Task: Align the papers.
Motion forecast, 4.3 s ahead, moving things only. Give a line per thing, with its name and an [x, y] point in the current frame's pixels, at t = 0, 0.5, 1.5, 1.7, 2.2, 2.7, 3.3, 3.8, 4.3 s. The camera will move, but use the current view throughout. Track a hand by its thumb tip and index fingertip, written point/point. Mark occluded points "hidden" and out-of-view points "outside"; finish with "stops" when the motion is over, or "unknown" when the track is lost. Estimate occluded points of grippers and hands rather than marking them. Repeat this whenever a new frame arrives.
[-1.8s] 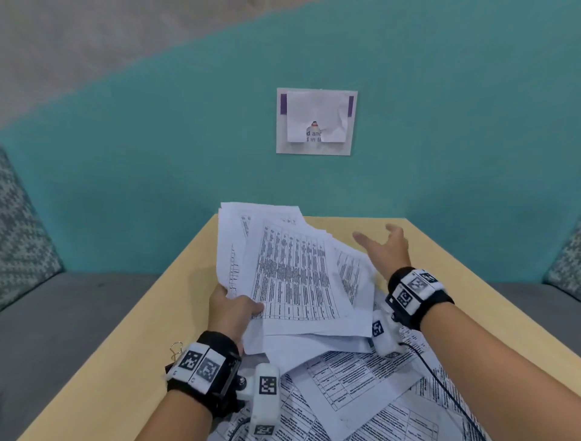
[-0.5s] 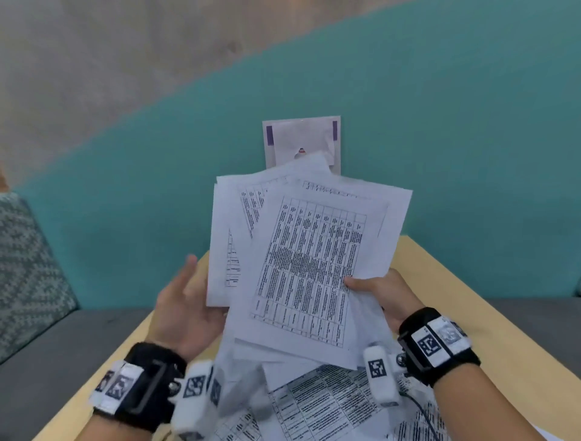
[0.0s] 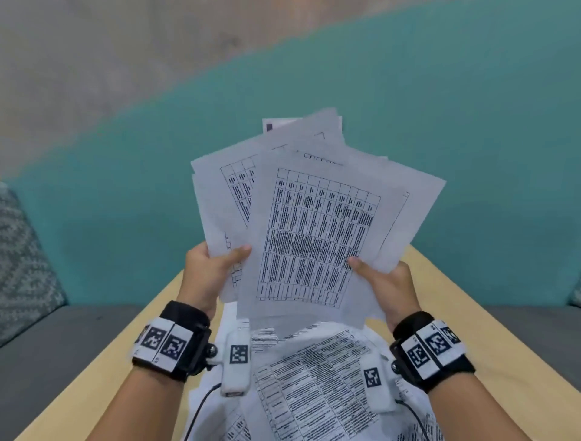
stack of printed papers: [313, 232] [310, 248] [341, 227] [327, 224] [278, 231] [284, 250] [295, 253] [297, 276] [289, 218]
left hand: [251, 250]/[245, 240] [255, 252]/[249, 238] [277, 247]/[262, 248] [278, 262]/[266, 239] [218, 255]/[208, 227] [216, 267]/[212, 238] [229, 269]/[232, 247] [235, 273]/[236, 257] [232, 245]/[224, 237]
right hand: [349, 260]/[355, 253] [347, 266]/[354, 254] [351, 262]/[369, 259] [342, 260]/[353, 255] [390, 242]/[400, 233] [386, 262]/[385, 257] [369, 267]/[368, 254] [361, 269]/[362, 258] [336, 257]/[336, 262]

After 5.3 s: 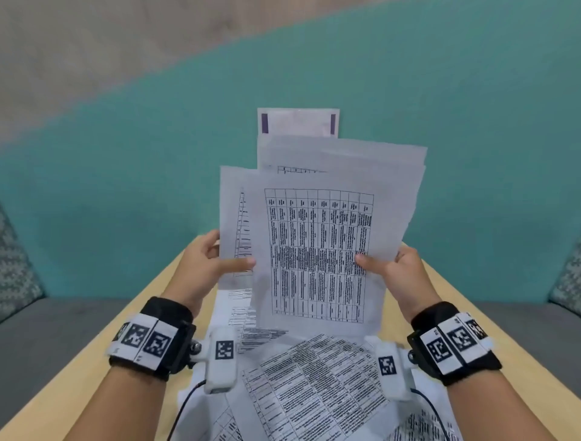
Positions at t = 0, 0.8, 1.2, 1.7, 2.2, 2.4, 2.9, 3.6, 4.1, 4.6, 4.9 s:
stack of printed papers: [318, 244] [310, 264] [315, 268] [320, 271] [336, 214] [311, 219] [317, 280] [304, 279] [195, 216] [285, 234] [313, 237]
left hand: [255, 266]/[246, 236] [253, 261]/[252, 246] [257, 268]/[256, 256] [256, 264]/[243, 241] [297, 243]/[286, 230] [270, 240]/[262, 226] [262, 274]/[266, 254] [245, 271]/[253, 248] [174, 243]/[160, 232] [228, 251]/[222, 232] [245, 240]/[258, 228]
right hand: [354, 258]/[356, 245] [350, 253]/[352, 245] [358, 263]/[361, 240] [359, 259]/[365, 242] [371, 238]/[374, 241] [363, 241]/[392, 236] [396, 214]/[395, 213] [423, 225]/[411, 226] [427, 236]/[429, 236] [361, 252]/[354, 254] [342, 253]/[335, 247]

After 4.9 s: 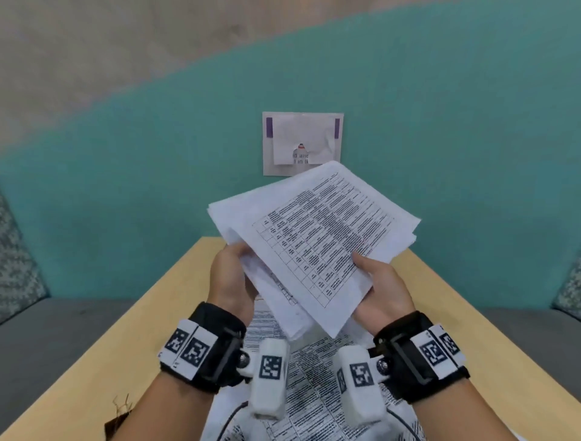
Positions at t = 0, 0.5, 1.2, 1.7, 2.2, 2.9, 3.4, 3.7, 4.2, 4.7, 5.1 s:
stack of printed papers: [318, 241] [326, 245] [308, 277] [307, 277] [283, 282] [245, 307] [243, 311] [241, 311] [244, 316] [260, 335] [270, 373]
few printed table sheets: [313, 386] [313, 386] [313, 386] [313, 386] [313, 386] [313, 386] outside outside [341, 332] [416, 231] [283, 276]
left hand: [250, 244]/[264, 232] [272, 249]/[266, 235] [268, 257]/[268, 240] [270, 279]/[265, 251] [239, 289]/[239, 256] [204, 332]/[202, 302] [203, 336]/[199, 312] [202, 337]/[198, 313] [205, 339]/[202, 315] [215, 348]/[216, 322] [220, 358]/[225, 340]
right hand: [347, 257]/[340, 251] [364, 255]/[364, 239] [352, 267]/[348, 242] [344, 283]/[341, 259] [327, 279]/[326, 256] [396, 370]/[431, 374] [379, 383]/[407, 373] [382, 367]/[408, 349] [406, 297]/[406, 281] [454, 227]/[471, 240] [369, 261]/[371, 245]

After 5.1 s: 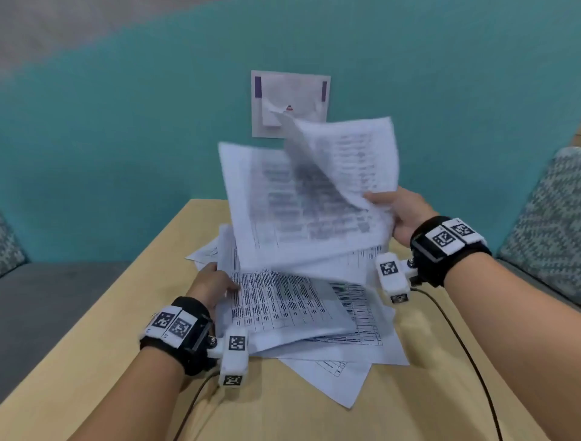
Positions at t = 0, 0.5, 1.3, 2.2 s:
stack of printed papers: [277, 300] [252, 288] [278, 283] [237, 240]
few printed table sheets: [309, 195] [335, 289] hidden hidden
loose printed table sheets: [359, 332] [359, 332] [359, 332] [320, 318]
left hand: [234, 289]/[235, 276] [235, 292]/[241, 275] [239, 289]/[240, 264] [212, 271]/[198, 257]
right hand: [362, 201]/[362, 191] [359, 254]/[353, 234] [329, 225]/[329, 211] [347, 281]/[353, 272]

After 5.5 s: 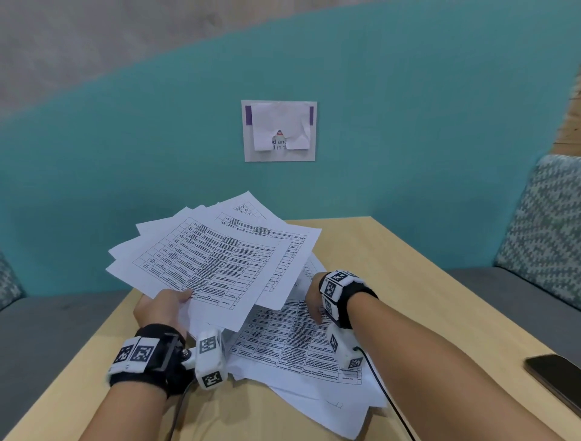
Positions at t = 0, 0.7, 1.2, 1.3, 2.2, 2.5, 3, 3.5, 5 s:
stack of printed papers: [216, 262] [214, 260] [211, 260] [211, 259] [201, 254] [197, 251] [195, 250] [197, 252] [237, 302]
loose printed table sheets: [295, 346] [295, 353] [294, 349] [295, 349] [343, 337] [335, 337] [335, 312] [370, 284] [309, 329]
left hand: [197, 290]/[179, 282] [196, 290]/[176, 282] [194, 290]/[174, 281] [195, 291]/[175, 283] [188, 288]/[164, 285] [187, 287]/[166, 283] [187, 285]/[166, 285] [186, 287]/[158, 287] [229, 303]/[220, 306]
right hand: [323, 317]/[325, 306] [307, 334]/[324, 304] [307, 330]/[318, 295] [308, 330]/[320, 299] [362, 299]/[375, 285] [350, 311]/[365, 304] [366, 296]/[376, 297] [403, 276]/[401, 281] [331, 307]/[337, 303]

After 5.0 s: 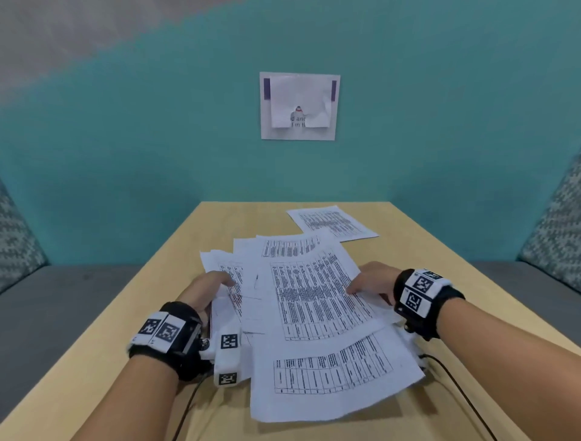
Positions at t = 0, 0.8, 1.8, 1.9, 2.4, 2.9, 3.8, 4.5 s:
stack of printed papers: [250, 282] [236, 257] [205, 248] [204, 247] [203, 242] [204, 241] [208, 243] [276, 291]
printed sheet: [331, 223] [331, 223] [330, 227] [334, 230] [351, 245] [340, 244] [334, 235] hidden
left hand: [242, 282]/[232, 285] [199, 272]/[185, 245] [180, 264]/[146, 257] [175, 264]/[145, 259] [179, 264]/[147, 264] [179, 263]/[150, 264] [180, 265]/[147, 268] [236, 289]/[239, 264]
right hand: [347, 293]/[352, 289] [347, 246]/[348, 252] [313, 268]/[337, 270] [312, 281]/[341, 275] [311, 297]/[339, 286] [351, 288]/[337, 279] [359, 261]/[353, 251] [304, 257]/[303, 259]

